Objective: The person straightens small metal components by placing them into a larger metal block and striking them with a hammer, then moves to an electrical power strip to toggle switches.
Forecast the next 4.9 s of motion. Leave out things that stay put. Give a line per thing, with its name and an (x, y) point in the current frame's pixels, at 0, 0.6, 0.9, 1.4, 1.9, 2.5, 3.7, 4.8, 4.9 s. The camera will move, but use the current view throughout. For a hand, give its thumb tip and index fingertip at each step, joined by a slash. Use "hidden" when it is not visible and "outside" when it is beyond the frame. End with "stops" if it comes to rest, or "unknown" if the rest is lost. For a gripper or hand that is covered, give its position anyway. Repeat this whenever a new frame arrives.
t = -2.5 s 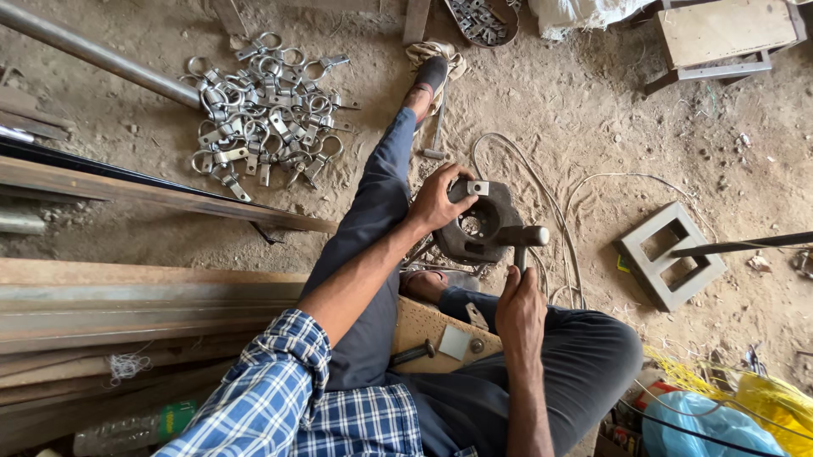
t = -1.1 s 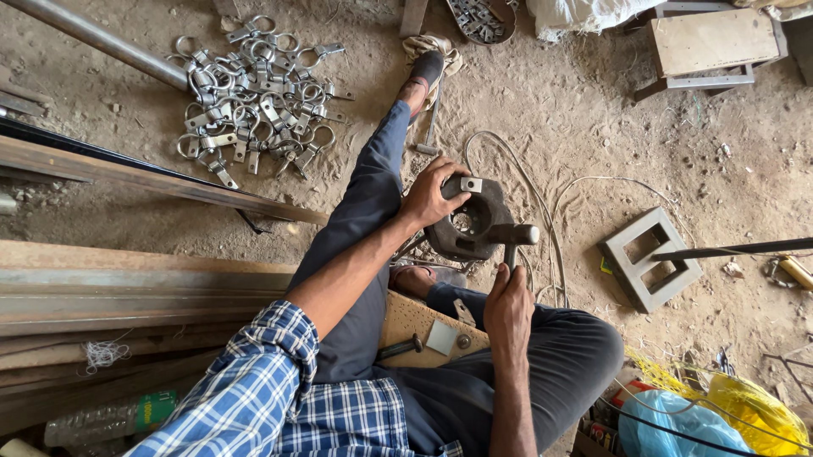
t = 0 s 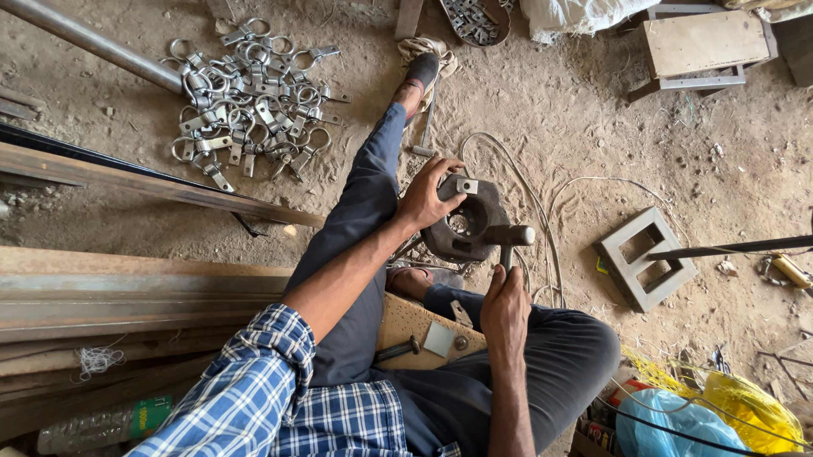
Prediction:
steel hammer: (507, 251) (507, 252) (504, 247) (521, 195) (480, 193) (476, 182) (491, 258) (498, 254) (497, 255)
small metal bracket with hole: (466, 185) (468, 185) (467, 178) (467, 178) hidden hidden (459, 143) (454, 191) (450, 191)
left hand: (464, 196)/(461, 165) (465, 197)/(463, 172) (440, 156)/(442, 151) (425, 146)/(438, 151) (426, 154)/(439, 156) (422, 154)/(438, 153) (467, 164)/(467, 155) (452, 194)/(455, 176) (452, 194)/(450, 182)
right hand: (497, 271)/(501, 278) (498, 270)/(499, 279) (495, 276)/(515, 253) (510, 225)/(527, 194) (478, 223)/(485, 188) (485, 223)/(483, 184) (484, 286)/(501, 259) (485, 281)/(507, 256) (486, 280)/(508, 255)

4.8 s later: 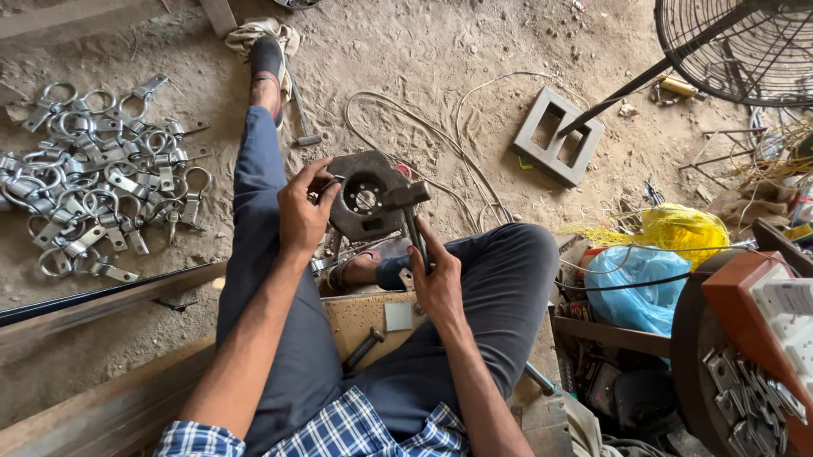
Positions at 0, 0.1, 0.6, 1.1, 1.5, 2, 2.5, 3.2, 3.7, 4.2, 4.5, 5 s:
small metal bracket with hole: (329, 185) (326, 187) (324, 180) (331, 182) (334, 182) (336, 181) (339, 179) (346, 177) stops
left hand: (338, 184)/(332, 165) (338, 184)/(331, 173) (339, 179)/(327, 169) (342, 189)/(328, 177) (344, 190)/(328, 178) (346, 189)/(329, 179) (354, 194)/(329, 174) (362, 205)/(345, 176) (361, 199)/(346, 168) (371, 215)/(346, 167) (371, 220)/(346, 165) (370, 206)/(345, 168)

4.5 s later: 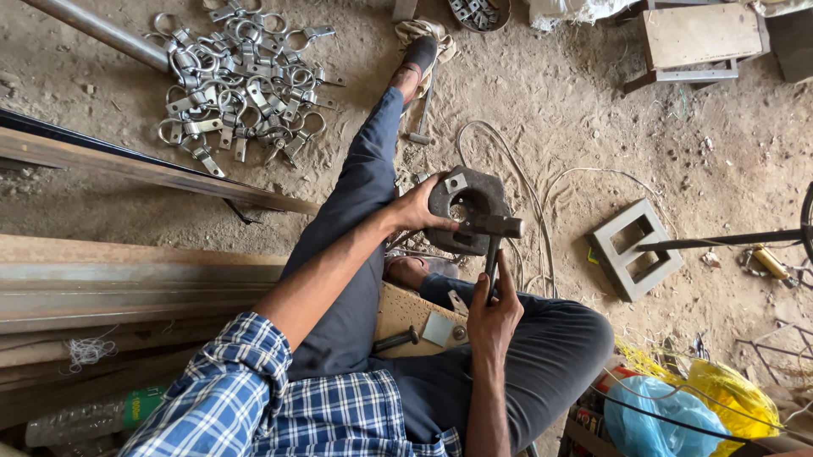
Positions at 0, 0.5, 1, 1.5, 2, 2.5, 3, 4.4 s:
steel hammer: (493, 248) (497, 251) (497, 254) (501, 227) (456, 199) (488, 190) (457, 197) (484, 197)
left hand: (455, 230)/(453, 173) (459, 218)/(449, 175) (454, 223)/(450, 176) (452, 221)/(449, 172) (452, 224)/(449, 176) (453, 224)/(447, 173) (453, 222)/(449, 176) (454, 221)/(434, 181)
right hand: (485, 274)/(504, 249) (487, 273)/(506, 252) (485, 275)/(505, 252) (494, 246)/(506, 220) (461, 229)/(463, 200) (484, 220)/(498, 190) (463, 226)/(464, 191) (486, 223)/(496, 193)

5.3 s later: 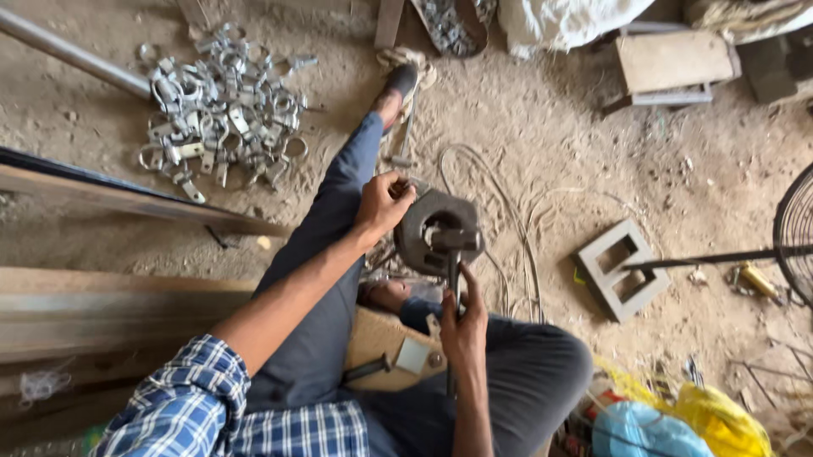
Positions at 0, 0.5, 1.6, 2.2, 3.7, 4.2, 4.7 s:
small metal bracket with hole: (404, 188) (460, 95) hidden hidden hidden hidden hidden
left hand: (413, 190)/(408, 189) (472, 108)/(469, 96) outside outside outside outside outside
right hand: (450, 292)/(463, 264) (452, 289)/(467, 259) (527, 230)/(528, 220) (543, 202)/(554, 188) unknown

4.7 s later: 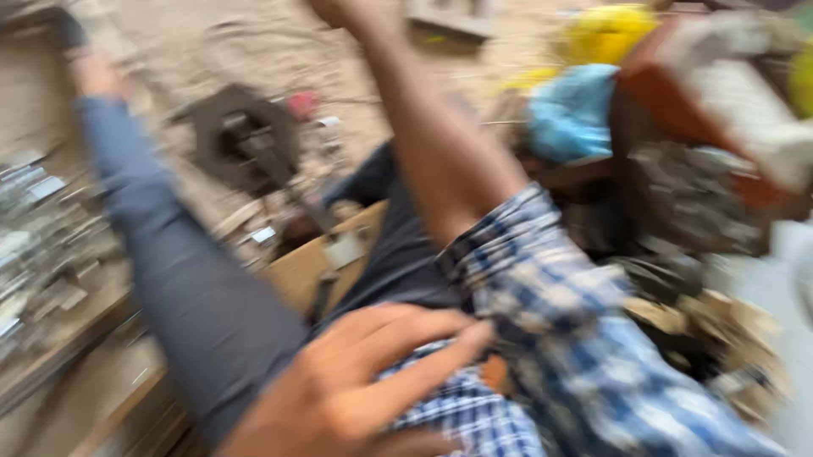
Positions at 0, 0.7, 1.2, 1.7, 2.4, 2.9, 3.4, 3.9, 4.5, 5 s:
steel hammer: (282, 175) (282, 175) (282, 175) (282, 175) (282, 175) (282, 175) (282, 175) (282, 175) (241, 185) (257, 149)
small metal bracket with hole: hidden hidden (647, 159) (674, 179) (677, 211) (641, 152) (399, 204) (303, 202) (186, 226) hidden
left hand: (439, 438)/(459, 347) (232, 238)/(252, 227) (218, 234)/(252, 236) (197, 248)/(231, 248) (200, 242)/(233, 246) (192, 237)/(220, 235) (352, 237)/(362, 211) (299, 209)/(303, 196) (207, 219)/(198, 212) (241, 203)/(233, 187)
right hand: outside (679, 162)/(692, 131) (657, 171)/(661, 158) (689, 187)/(694, 178) (658, 195)/(669, 179) (654, 162)/(666, 149) (419, 213)/(419, 200) (323, 231)/(327, 181) (272, 232)/(258, 187) (299, 190)/(277, 152)

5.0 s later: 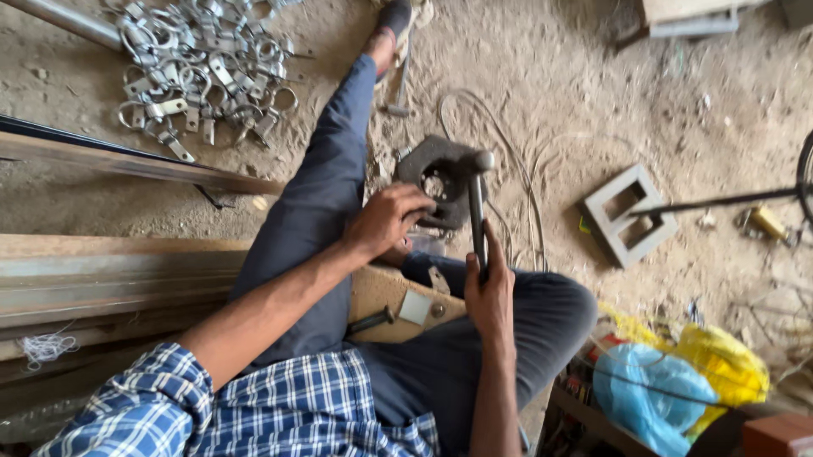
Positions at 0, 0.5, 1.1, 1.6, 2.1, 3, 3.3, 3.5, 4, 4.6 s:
steel hammer: (476, 201) (484, 199) (479, 203) (485, 199) (500, 198) (506, 194) (495, 197) (494, 200) (492, 197) (484, 194)
large dark steel bolt: (371, 321) (371, 321) (386, 311) (412, 219) (435, 181) (445, 183) (443, 175) (443, 168) (446, 170) (445, 192)
left hand: (424, 216)/(432, 203) (437, 222)/(442, 209) (384, 315)/(381, 308) (421, 241)/(425, 221) (444, 203)/(447, 181) (448, 203)/(456, 176) (446, 199)/(452, 177) (448, 195)/(452, 172) (450, 194)/(453, 172) (449, 207)/(455, 189)

